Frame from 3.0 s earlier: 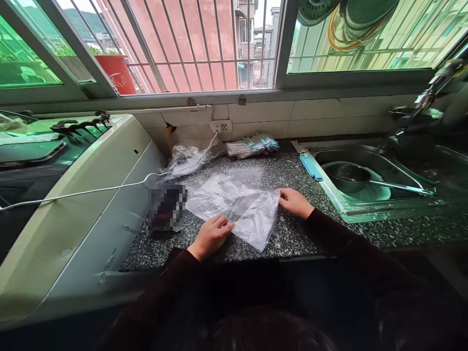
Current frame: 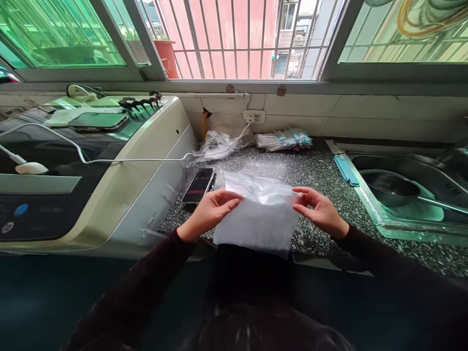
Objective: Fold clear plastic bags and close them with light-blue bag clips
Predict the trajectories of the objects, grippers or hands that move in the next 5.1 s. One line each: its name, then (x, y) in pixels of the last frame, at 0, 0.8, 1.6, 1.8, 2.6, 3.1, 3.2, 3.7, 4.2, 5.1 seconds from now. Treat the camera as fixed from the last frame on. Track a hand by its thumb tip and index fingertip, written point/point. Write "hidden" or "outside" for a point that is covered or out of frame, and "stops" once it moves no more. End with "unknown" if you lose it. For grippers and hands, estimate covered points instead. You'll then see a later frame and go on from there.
clear plastic bag: (257, 211) (266, 183) (278, 193) (275, 209) (268, 209) (277, 211) (272, 217) (278, 231) (279, 233) (274, 228)
left hand: (243, 200)/(244, 199) (252, 171)/(247, 175) (249, 210)/(250, 213) (254, 232)/(255, 234) (265, 239)/(269, 239) (258, 229)/(265, 230) (259, 233)/(266, 234) (259, 245)/(263, 243) (258, 246)/(262, 246) (259, 254)/(262, 256)
right hand: (292, 205)/(290, 192) (285, 194)/(285, 173) (309, 205)/(297, 205) (306, 219)/(299, 219) (277, 240)/(272, 227) (281, 230)/(275, 220) (278, 213)/(270, 209) (250, 213)/(249, 215) (249, 210)/(242, 216) (240, 213)/(242, 214)

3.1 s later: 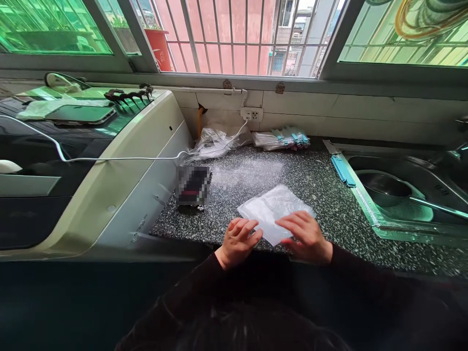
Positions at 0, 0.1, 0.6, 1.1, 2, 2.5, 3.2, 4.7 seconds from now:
clear plastic bag: (275, 213) (270, 219) (276, 233) (277, 234) (271, 229) (267, 213) (263, 215) (260, 210)
left hand: (256, 232)/(262, 233) (257, 235)/(263, 236) (256, 248)/(261, 246) (255, 249)/(259, 248) (256, 257)/(259, 259) (253, 237)/(256, 237) (243, 229)/(252, 230) (236, 216)/(231, 227)
right hand: (279, 233)/(273, 222) (277, 215)/(268, 211) (247, 214)/(246, 216) (245, 211)/(239, 217) (237, 214)/(238, 215) (266, 238)/(265, 226) (291, 217)/(287, 217) (289, 203)/(291, 209)

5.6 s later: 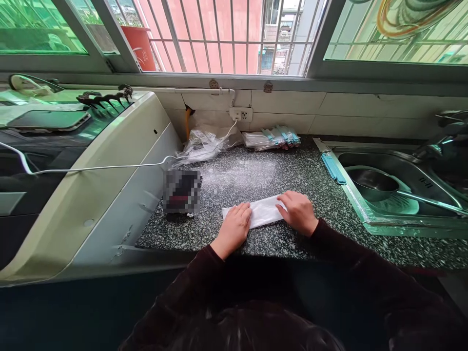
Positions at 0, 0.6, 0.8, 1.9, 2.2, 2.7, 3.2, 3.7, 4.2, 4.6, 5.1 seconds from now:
clear plastic bag: (257, 212) (255, 214) (255, 214) (262, 201) (259, 223) (255, 215) (251, 213) (250, 213) (244, 210) stops
light-blue bag clip: (331, 169) (331, 169) (331, 169) (331, 169) (331, 169) (331, 169) (330, 164) (310, 167) (289, 172) (288, 172) (284, 174)
light-blue bag clip: (336, 168) (336, 168) (336, 168) (336, 168) (336, 168) (336, 168) (335, 162) (315, 164) (293, 167) stops
left hand: (250, 218)/(253, 211) (251, 228)/(245, 206) (248, 229)/(240, 208) (243, 210)/(240, 222) (263, 214)/(260, 218) (264, 185)/(264, 189) (258, 187)/(252, 193) (256, 186)/(251, 192) (250, 185)/(245, 190) stops
right hand: (275, 205)/(276, 203) (264, 216)/(264, 198) (270, 214)/(268, 197) (278, 180)/(280, 185) (267, 188)/(272, 193) (268, 186)/(274, 190) (322, 167)/(323, 167) (311, 172)/(313, 169) (291, 178)/(294, 175) (290, 178)/(295, 178) (288, 180)/(292, 178)

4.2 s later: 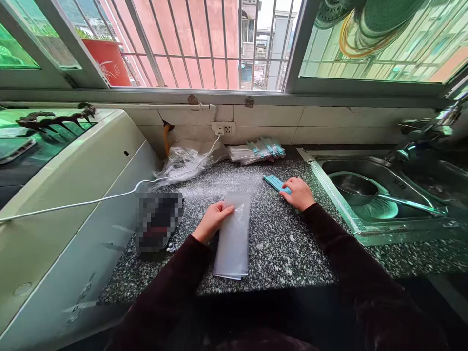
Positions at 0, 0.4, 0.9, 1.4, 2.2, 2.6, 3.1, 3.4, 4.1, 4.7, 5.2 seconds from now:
clear plastic bag: (234, 236) (235, 239) (235, 238) (235, 239) (238, 242) (234, 242) (235, 243) (236, 246) stops
light-blue bag clip: (277, 186) (276, 186) (273, 189) (267, 191) (246, 200) (240, 206) (238, 206) (242, 209) (242, 206) (240, 211) (239, 209)
left hand: (238, 208)/(234, 211) (240, 209)/(236, 214) (240, 208)/(235, 213) (240, 209)/(236, 212) (244, 210)/(242, 213) (240, 211)/(238, 215) (241, 205)/(242, 213) (246, 208)/(245, 217) (234, 204)/(236, 212) stops
right hand: (280, 192)/(282, 188) (279, 192)/(284, 192) (277, 194)/(281, 192) (276, 196)/(279, 196) (260, 206)/(260, 205) (257, 212)/(256, 209) (253, 212)/(254, 207) (248, 214)/(250, 210) (256, 211)/(254, 210) stops

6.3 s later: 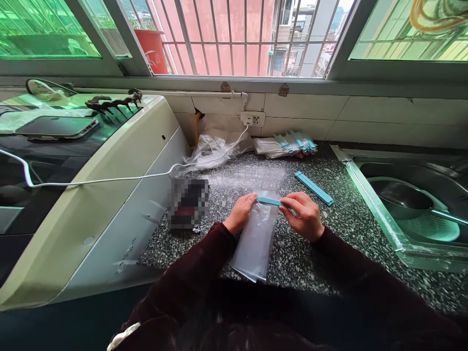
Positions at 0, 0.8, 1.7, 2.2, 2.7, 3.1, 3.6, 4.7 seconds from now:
clear plastic bag: (256, 238) (254, 235) (252, 232) (250, 230) (249, 228) (248, 228) stops
light-blue bag clip: (266, 201) (271, 198) (286, 196) (298, 195) (299, 193) (298, 192) (297, 190) (296, 199)
left hand: (261, 193)/(257, 204) (259, 191)/(257, 202) (253, 187)/(252, 198) (248, 186)/(249, 195) (243, 184)/(245, 193) (242, 183)/(245, 191) (240, 182)/(243, 189) (244, 184)/(245, 192)
right hand: (281, 206)/(278, 202) (289, 203)/(285, 198) (304, 196)/(303, 191) (314, 195)/(317, 189) (320, 193)/(323, 185) (322, 192)/(324, 186) (323, 191)/(325, 185) (287, 203)/(289, 198)

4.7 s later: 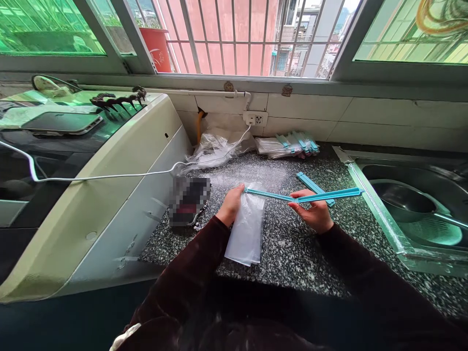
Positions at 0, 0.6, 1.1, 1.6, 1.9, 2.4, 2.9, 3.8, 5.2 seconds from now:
clear plastic bag: (246, 224) (258, 222) (257, 229) (257, 227) (256, 227) (254, 224) (258, 228) (260, 231) (262, 231)
light-blue bag clip: (298, 199) (311, 192) (297, 198) (291, 202) (290, 203) (285, 198) (272, 199) (264, 197) (264, 195)
left hand: (246, 183)/(246, 191) (255, 197)/(256, 193) (263, 200)/(263, 199) (263, 198)/(262, 197) (262, 198)/(262, 196) (258, 194)/(256, 193) (263, 197)/(262, 196) (266, 201)/(264, 201) (266, 197)/(261, 199)
right hand: (289, 203)/(290, 197) (302, 192)/(303, 190) (288, 199)/(289, 199) (285, 204)/(286, 203) (284, 206)/(284, 204) (294, 201)/(293, 199) (291, 204)/(289, 201) (283, 204)/(280, 201) (283, 205)/(277, 200)

